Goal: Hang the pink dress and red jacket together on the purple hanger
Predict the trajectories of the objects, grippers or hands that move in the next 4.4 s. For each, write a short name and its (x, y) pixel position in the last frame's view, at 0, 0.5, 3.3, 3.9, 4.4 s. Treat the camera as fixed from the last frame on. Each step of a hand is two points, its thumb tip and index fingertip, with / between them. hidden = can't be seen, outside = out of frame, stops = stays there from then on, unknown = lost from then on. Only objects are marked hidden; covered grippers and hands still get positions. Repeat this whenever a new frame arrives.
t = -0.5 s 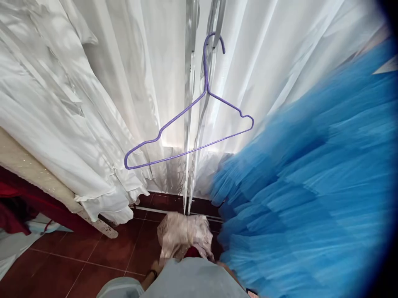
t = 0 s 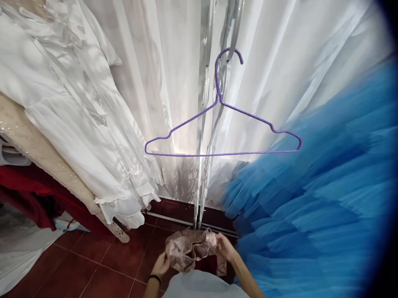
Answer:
red velvet jacket: (208, 264) (208, 264) (243, 215) (218, 230) (238, 237)
pink brocade dress: hidden (187, 216) (198, 192) stops

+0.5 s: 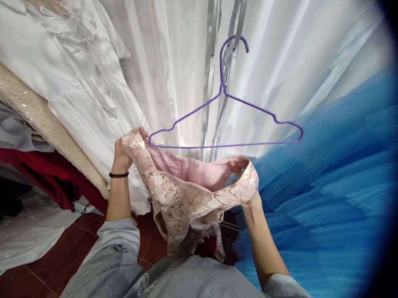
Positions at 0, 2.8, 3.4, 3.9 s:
red velvet jacket: (208, 248) (241, 204) (216, 215) (234, 222)
pink brocade dress: (188, 203) (199, 182) stops
left hand: (137, 135)/(140, 131) (238, 227)/(220, 186) (202, 193)/(204, 199) (204, 215)/(211, 197)
right hand: (239, 168)/(235, 159) (258, 182)/(248, 180) (234, 188)/(237, 196) (284, 181)/(278, 175)

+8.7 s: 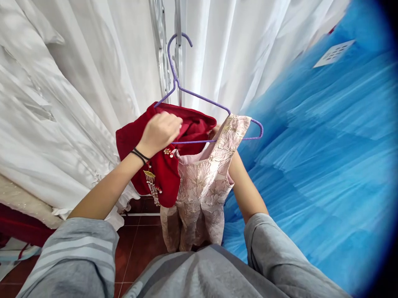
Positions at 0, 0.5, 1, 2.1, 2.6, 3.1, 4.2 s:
red velvet jacket: (155, 151) (162, 145) (150, 145) (171, 131) (171, 129) (183, 127) (172, 129)
pink brocade dress: (196, 182) (196, 182) (203, 182) (193, 175) (189, 187) stops
purple hanger: (179, 98) (179, 98) (179, 96) (177, 88) stops
left hand: (179, 129)/(180, 125) (202, 132)/(204, 123) (231, 137)/(222, 138) (212, 133)/(208, 132) (218, 126)/(213, 125) (223, 143)/(207, 146) (175, 138)/(162, 138)

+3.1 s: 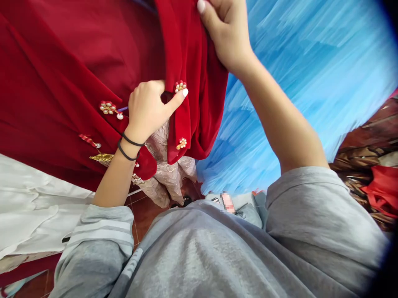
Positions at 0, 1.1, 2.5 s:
red velvet jacket: (115, 79) (80, 83) (127, 113)
left hand: (187, 91)/(167, 104) (104, 102)/(79, 108) (100, 82)/(104, 101)
right hand: (196, 6)/(213, 28) (159, 101)/(171, 71) (170, 141)/(162, 135)

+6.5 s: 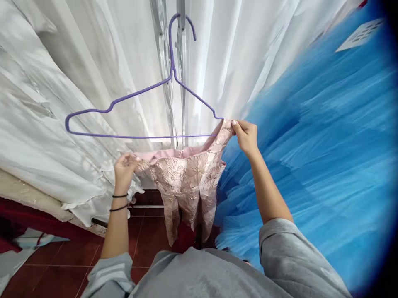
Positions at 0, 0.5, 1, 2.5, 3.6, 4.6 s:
pink brocade dress: (187, 178) (186, 207) (186, 224) (183, 184) (198, 171) (191, 176)
purple hanger: (169, 93) (169, 93) (169, 93) (169, 93) (169, 93) (183, 95)

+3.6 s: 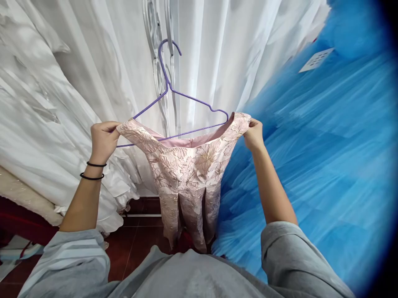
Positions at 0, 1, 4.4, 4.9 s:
red velvet jacket: (185, 242) (185, 242) (192, 196) (172, 177)
pink brocade dress: (188, 170) (182, 174) (163, 166) (163, 166)
purple hanger: (170, 101) (170, 102) (163, 128) (163, 128)
left hand: (123, 127)/(126, 130) (123, 128)/(129, 126) (175, 193)/(174, 194) unknown
right hand: (233, 123)/(237, 123) (221, 124)/(223, 125) (202, 171)/(193, 165) (210, 133)/(207, 134)

